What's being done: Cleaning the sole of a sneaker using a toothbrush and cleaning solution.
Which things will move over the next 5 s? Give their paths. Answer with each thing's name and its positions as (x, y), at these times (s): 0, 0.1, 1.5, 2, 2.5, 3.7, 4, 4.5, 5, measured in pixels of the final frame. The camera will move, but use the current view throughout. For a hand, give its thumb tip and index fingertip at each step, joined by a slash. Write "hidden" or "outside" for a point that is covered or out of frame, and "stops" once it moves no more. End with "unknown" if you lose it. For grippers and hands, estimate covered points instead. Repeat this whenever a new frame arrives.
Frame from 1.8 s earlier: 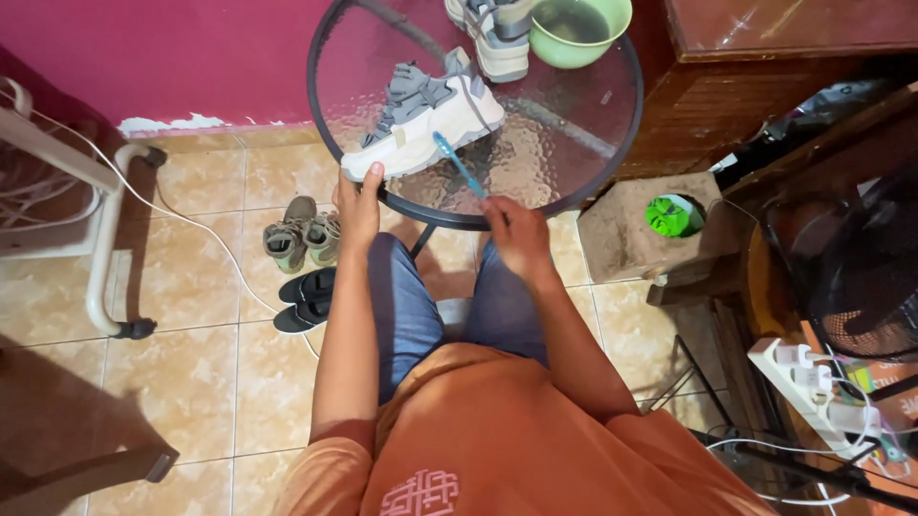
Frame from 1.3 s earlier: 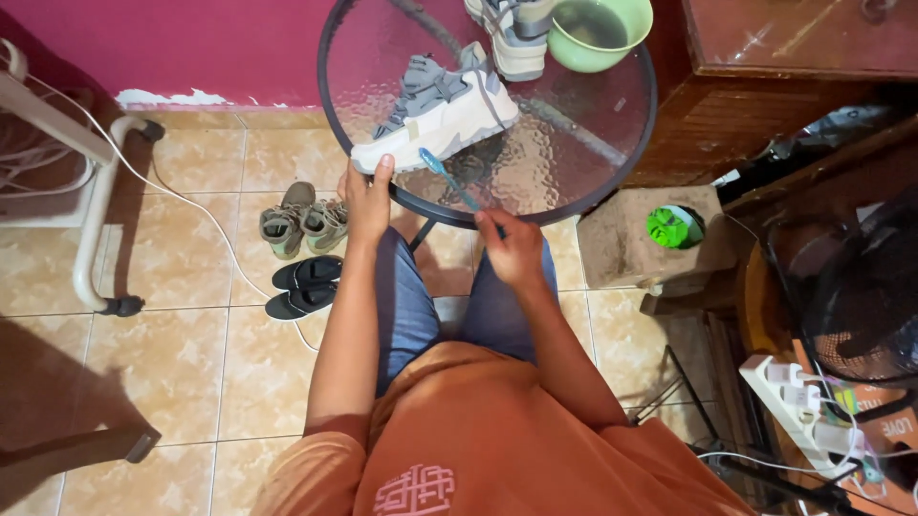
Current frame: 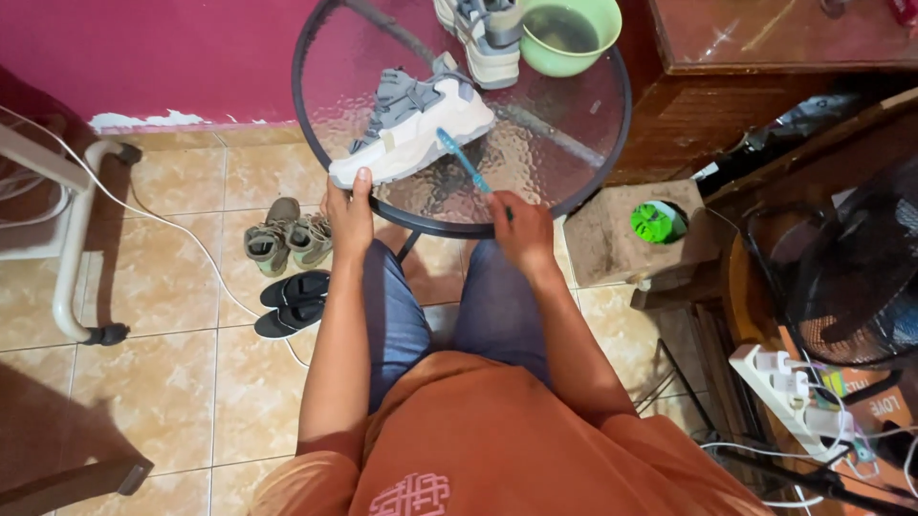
gray and white sneaker: (413, 128) (416, 125) (427, 156) (427, 161) (426, 161) (412, 122) (412, 120) (416, 120) (415, 113)
blue toothbrush: (472, 171) (490, 155) (507, 60) (510, 50) (472, 61) (486, 158) (501, 142) (459, 150) (486, 126)
left hand: (365, 164)/(342, 156) (365, 165)/(342, 157) (403, 216)/(360, 178) (405, 218)/(363, 178) (406, 218)/(363, 177) (364, 152)/(346, 151) stops
right hand: (495, 194)/(496, 199) (507, 188)/(508, 195) (502, 126)/(515, 120) (473, 82)/(503, 91) (472, 103)/(484, 101) (499, 189)/(500, 204) (510, 175)/(512, 190) (471, 175)/(483, 193) (495, 149)/(501, 162)

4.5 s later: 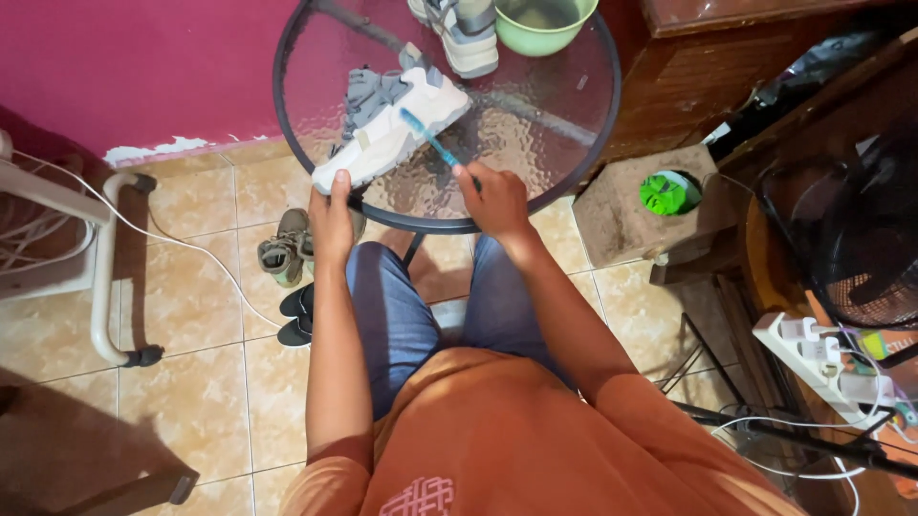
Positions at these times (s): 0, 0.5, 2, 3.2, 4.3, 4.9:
gray and white sneaker: (392, 123) (391, 116) (384, 105) stops
blue toothbrush: (439, 148) (465, 120) (430, 137) (452, 121) (432, 147) (436, 139)
left hand: (345, 163)/(327, 164) (349, 159)/(328, 159) (379, 135)/(306, 118) (380, 138)/(318, 122) stops
right hand: (454, 172)/(470, 189) (477, 142)/(485, 155) (455, 162)/(454, 173) (465, 151)/(465, 126) (455, 167)/(447, 148) (458, 158)/(451, 141)

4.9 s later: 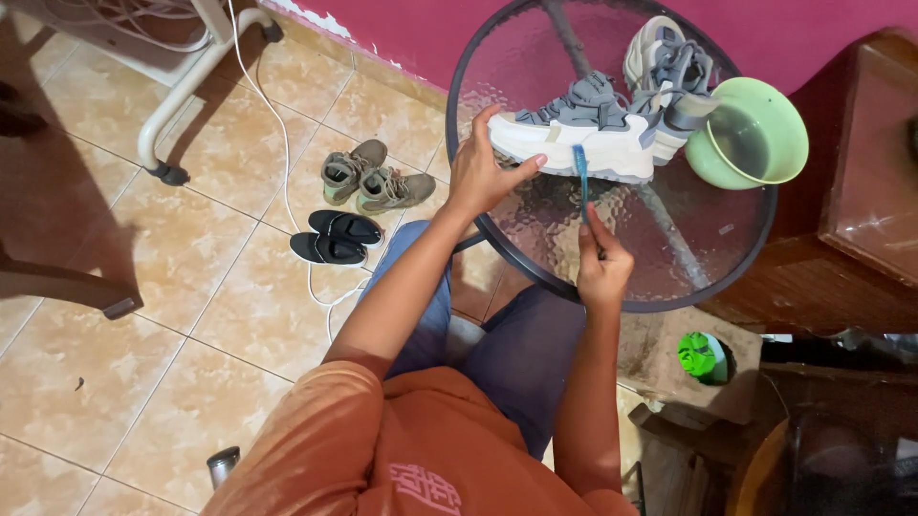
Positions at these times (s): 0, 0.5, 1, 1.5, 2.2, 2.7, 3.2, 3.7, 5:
blue toothbrush: (584, 193) (618, 192) (591, 193) (598, 194) (589, 195) (619, 193) (606, 192) (574, 197) (583, 194)
right hand: (591, 223)/(595, 204) (613, 226)/(622, 205) (593, 226)/(600, 206) (599, 224)/(610, 200) (591, 227)/(598, 210) (612, 228)/(623, 207) (603, 223)/(614, 205) (579, 232)/(583, 212) (584, 235)/(592, 214)

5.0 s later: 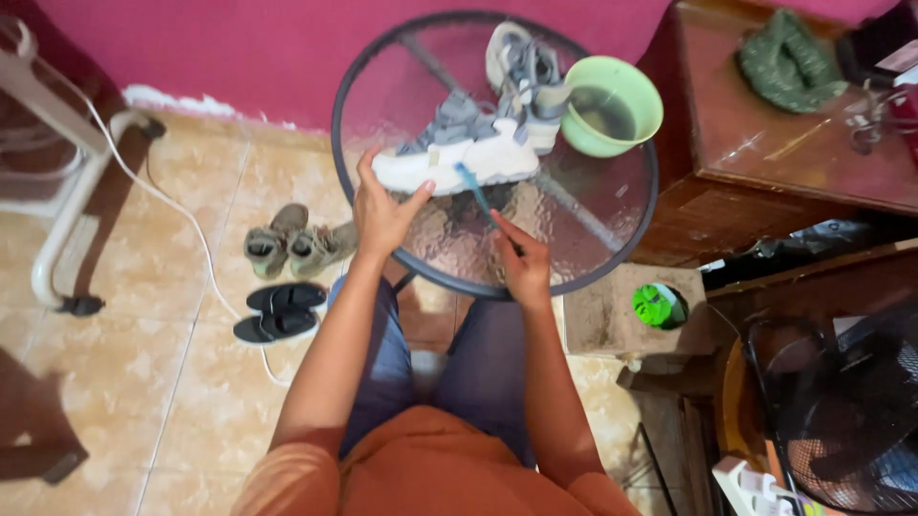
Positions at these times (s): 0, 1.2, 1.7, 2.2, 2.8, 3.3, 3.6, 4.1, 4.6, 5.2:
blue toothbrush: (483, 202) (500, 196) (504, 196) (520, 185) (515, 167) (487, 174) (505, 193) (481, 199) (498, 196) (484, 207)
right hand: (498, 238)/(497, 217) (510, 238)/(504, 216) (506, 239)/(503, 221) (525, 224)/(525, 203) (518, 198)/(516, 178) (496, 213)/(496, 189) (512, 231)/(511, 205) (488, 243)/(484, 215) (503, 245)/(503, 217) (494, 249)/(491, 222)

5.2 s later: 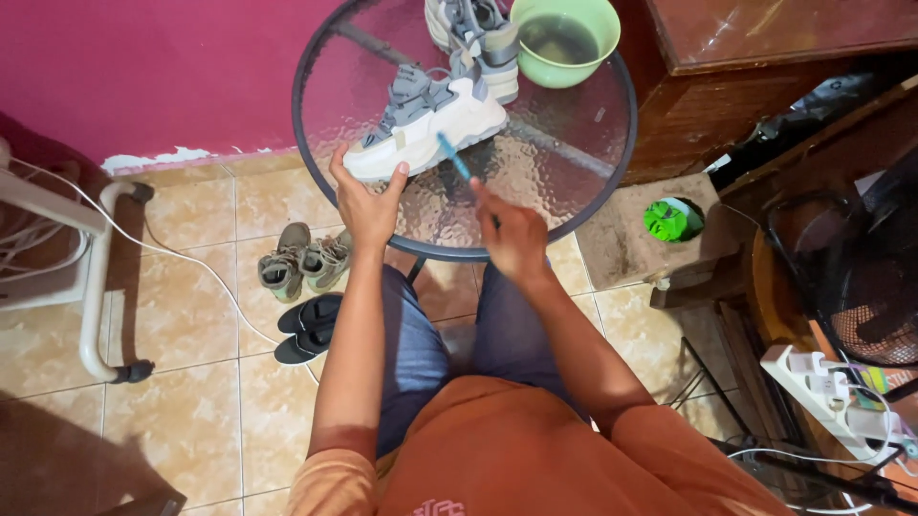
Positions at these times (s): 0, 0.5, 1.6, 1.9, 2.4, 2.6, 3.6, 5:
blue toothbrush: (463, 172) (471, 163) (492, 156) (495, 157) (520, 148) (513, 156) (483, 159) (467, 177)
left hand: (405, 164)/(344, 147) (406, 166)/(342, 144) (405, 162)/(344, 145) (405, 164)/(343, 144) (405, 163)/(345, 144) (403, 164)/(344, 145) (408, 166)/(343, 146) (422, 172)/(340, 142)
right hand: (485, 211)/(474, 186) (491, 203)/(480, 181) (504, 195)/(497, 169) (505, 197)/(497, 185) (526, 182)/(520, 162) (525, 192)/(520, 177) (495, 197)/(489, 170) (484, 217)/(474, 194)

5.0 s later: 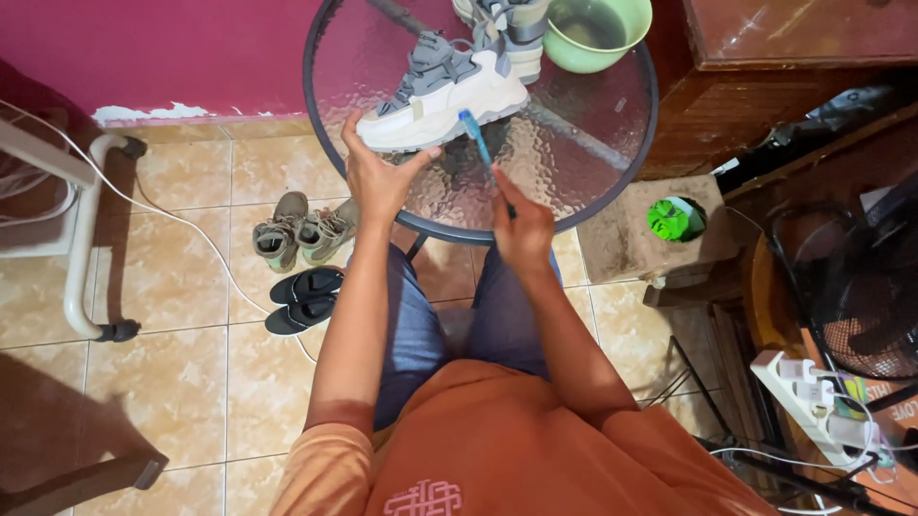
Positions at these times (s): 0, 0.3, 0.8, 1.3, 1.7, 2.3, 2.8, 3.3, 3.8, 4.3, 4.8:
blue toothbrush: (485, 155) (470, 161) (478, 162) (488, 160) (485, 144) (493, 151) (460, 152) (435, 159) (418, 159) (417, 163) (422, 170)
left hand: (439, 146)/(354, 108) (433, 148)/(357, 109) (423, 150)/(350, 107) (426, 156)/(353, 106) (427, 155)/(362, 112) (426, 159)/(364, 116) (424, 157)/(367, 118) (426, 157)/(369, 120) stops
right hand: (498, 198)/(490, 174) (490, 205)/(481, 178) (505, 199)/(488, 171) (502, 173)/(501, 162) (498, 155)/(499, 154) (513, 163)/(510, 164) (482, 158)/(485, 157) (456, 159)/(463, 157) (439, 160)/(470, 180) (435, 167)/(467, 188) (439, 182)/(462, 180)

